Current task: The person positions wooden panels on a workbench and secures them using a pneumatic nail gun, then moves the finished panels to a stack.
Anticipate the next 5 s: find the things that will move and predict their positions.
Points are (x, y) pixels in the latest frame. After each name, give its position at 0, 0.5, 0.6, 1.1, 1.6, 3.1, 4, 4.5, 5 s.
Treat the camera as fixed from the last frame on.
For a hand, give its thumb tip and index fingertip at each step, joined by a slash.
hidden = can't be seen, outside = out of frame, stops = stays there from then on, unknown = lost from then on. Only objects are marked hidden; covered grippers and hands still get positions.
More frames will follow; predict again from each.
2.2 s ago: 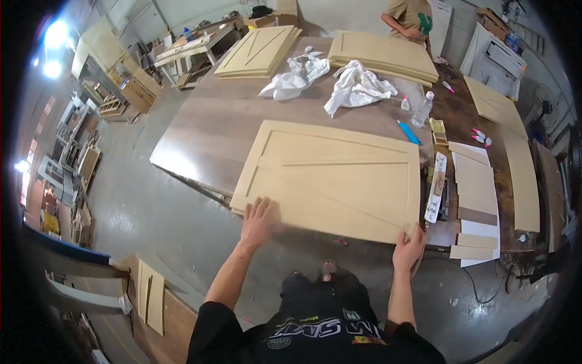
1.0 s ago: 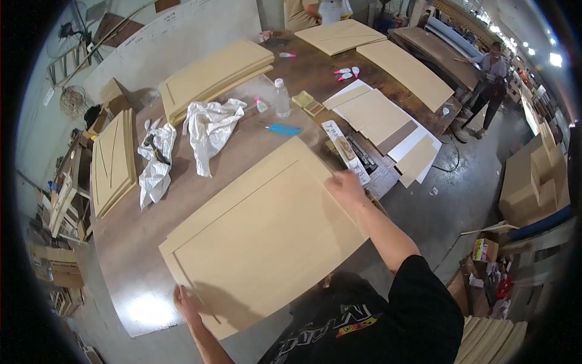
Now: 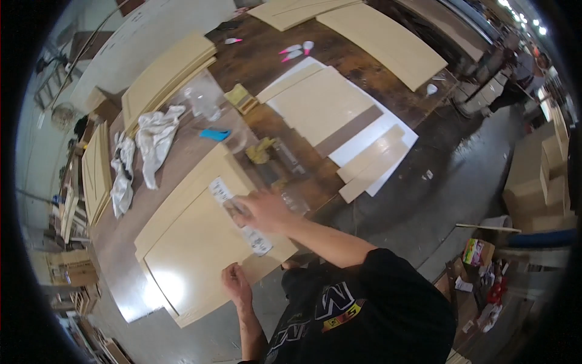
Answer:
yellow pneumatic nail gun: (275, 160) (275, 160) (275, 160) (275, 160) (275, 160) (265, 160) (201, 194) (201, 200) (205, 263)
thin wooden strip: (349, 130) (351, 135) (354, 138) (333, 189) (234, 236) (241, 218) (240, 218) (239, 215) (233, 218)
left hand: (238, 266)/(237, 263) (331, 147)/(330, 147) (329, 146)/(329, 147) (316, 219)/(322, 214) (236, 241)/(225, 232) (238, 222)/(215, 205) (240, 220)/(216, 202) (239, 219)/(216, 200) (247, 256)/(236, 234)
right hand: (245, 213)/(242, 195) (377, 117)/(383, 115) (382, 115)/(387, 117) (359, 118)/(335, 128) (241, 214)/(236, 199) (274, 162)/(266, 129) (207, 183)/(214, 174) (210, 184)/(223, 182) (248, 243)/(240, 219)

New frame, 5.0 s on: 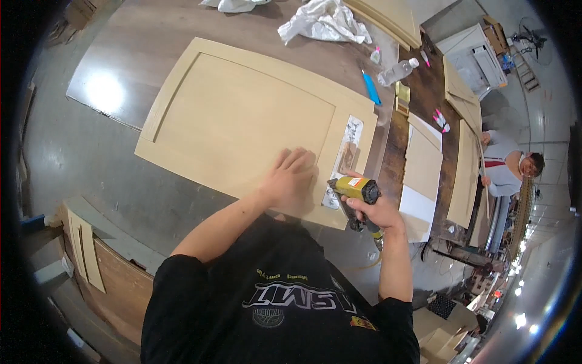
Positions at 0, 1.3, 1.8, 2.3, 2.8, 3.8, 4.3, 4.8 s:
beige wooden door panel: (256, 127) (256, 127) (256, 130) (248, 114) (268, 64) (170, 337) (177, 363) (177, 363)
white spacer jig with wooden handle: (345, 159) (341, 161) (381, 170) (386, 157) stops
yellow pneumatic nail gun: (356, 198) (394, 183) stops
left hand: (305, 196)/(317, 171) (311, 195)/(318, 170) (297, 200)/(305, 175) (251, 186)/(266, 170) (237, 121)/(238, 125) (204, 360)/(204, 352) outside (202, 330)/(192, 325)
right hand: (349, 201)/(350, 173) (340, 162)/(355, 147) (383, 168)/(394, 157) (368, 180)/(375, 162) (391, 142)/(386, 123) (134, 317)/(135, 310) (163, 348)/(160, 343) (223, 277)/(221, 275)

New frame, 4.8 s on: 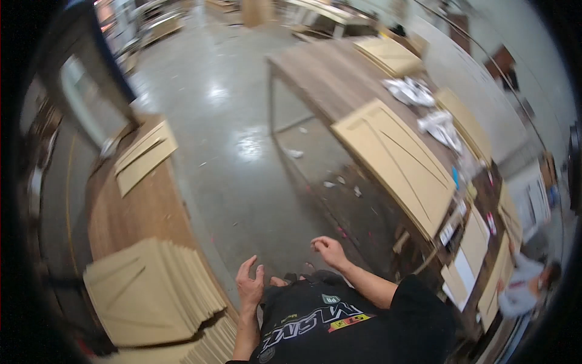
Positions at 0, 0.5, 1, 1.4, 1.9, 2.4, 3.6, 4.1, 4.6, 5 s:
beige wooden door panel: (400, 166) (407, 164) (402, 158) (419, 128) (415, 149) (398, 175) stops
white spacer jig with wooden handle: (453, 223) (453, 223) (453, 223) (453, 223) (454, 226) (456, 229) (437, 202) stops
thin wooden strip: (454, 287) (454, 287) (454, 287) (454, 287) (454, 287) (454, 287) (456, 287) (457, 286) (458, 222) (428, 195)
left hand: (261, 266)/(254, 256) (355, 206)/(359, 190) (354, 156)/(363, 149) (389, 94)/(389, 84) (377, 86)/(371, 92) (380, 162)/(388, 154) (399, 192)/(399, 190) (396, 191)/(395, 188) (446, 235)/(445, 225) (427, 202)/(421, 189)
right hand: (317, 243)/(313, 243) (430, 231)/(438, 230) (425, 243)/(431, 244) (488, 237)/(489, 234) (462, 212)/(458, 214) (456, 225)/(462, 225) (443, 277)/(450, 267) (444, 280)/(452, 269) (475, 211)/(470, 204) (432, 202)/(440, 196)

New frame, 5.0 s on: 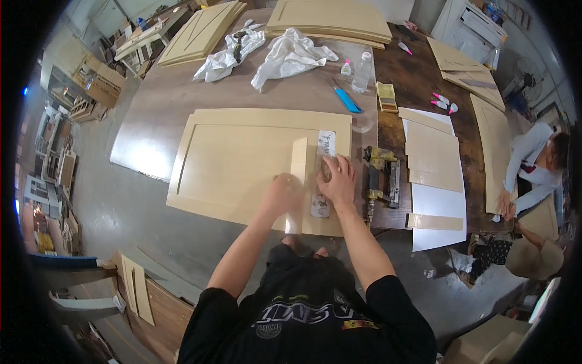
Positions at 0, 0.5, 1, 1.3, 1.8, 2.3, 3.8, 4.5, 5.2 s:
white spacer jig with wooden handle: (324, 173) (323, 172) (324, 170) (322, 169) (325, 166) stops
yellow pneumatic nail gun: (382, 176) (382, 176) (382, 176) (382, 176) (382, 176) (382, 176) (382, 176) (387, 159) (320, 122)
thin wooden strip: (296, 184) (308, 171) (307, 169) (304, 169) (309, 167) (304, 167) (309, 166) stops
left hand: (304, 190)/(289, 175) (312, 177)/(299, 164) (311, 184)/(302, 165) (306, 165)/(306, 137) (299, 206)/(305, 169) (300, 211)/(306, 171) (308, 172)/(313, 135) (311, 167)/(308, 136) (310, 166)/(306, 135)
right hand: (319, 173)/(325, 157) (323, 172)/(327, 158) (323, 174)/(328, 160) (323, 176)/(326, 161) (324, 177)/(327, 161) (317, 181)/(325, 159) (317, 212)/(337, 180) (386, 159)/(399, 142) (325, 126)/(324, 118)

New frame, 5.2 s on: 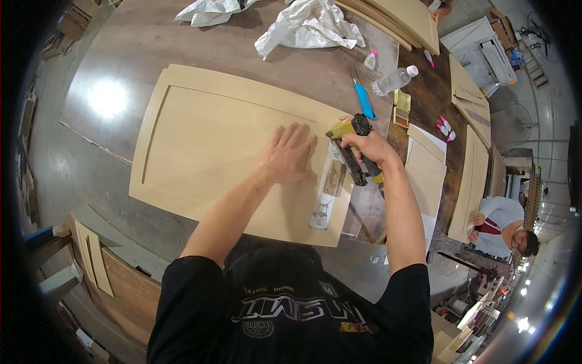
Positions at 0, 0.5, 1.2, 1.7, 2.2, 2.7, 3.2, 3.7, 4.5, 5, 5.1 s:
beige wooden door panel: (241, 153) (241, 153) (241, 153) (241, 153) (241, 153) (243, 155) (259, 109) (260, 122) (178, 321) (180, 363) outside
white spacer jig with wooden handle: (330, 182) (330, 182) (330, 182) (330, 182) (335, 183) (384, 170) hidden hidden hidden hidden hidden
yellow pneumatic nail gun: (355, 148) (367, 191) (330, 233) (381, 204) (375, 197) stops
left hand: (310, 172)/(313, 134) (309, 175)/(311, 138) (296, 222)/(303, 185) (296, 216)/(302, 183) (296, 215)/(305, 188) (257, 229)/(270, 211) (184, 147)/(133, 110) (219, 168)/(240, 160) (219, 353)/(217, 344) outside outside
right hand: (345, 137)/(341, 122) (364, 187)/(365, 159) (318, 235)/(322, 209) (374, 195)/(383, 188) (325, 183)/(340, 161) (376, 193)/(385, 181) (392, 227)/(390, 190) (388, 211)/(390, 183) (148, 300)/(150, 295) (165, 352)/(165, 350) (167, 355)/(169, 351)

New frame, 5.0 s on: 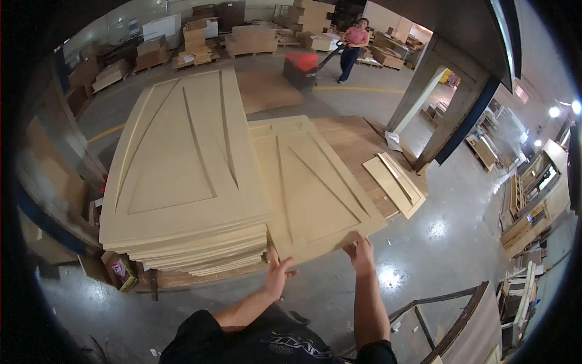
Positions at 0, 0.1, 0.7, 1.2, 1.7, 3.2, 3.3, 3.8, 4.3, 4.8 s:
left hand: (290, 256)/(279, 241) (288, 251)/(274, 237) (295, 234)/(298, 214) (373, 358)/(389, 353) outside outside outside outside unknown
right hand: (356, 231)/(353, 230) (353, 228)/(348, 230) (321, 363)/(320, 362) outside unknown

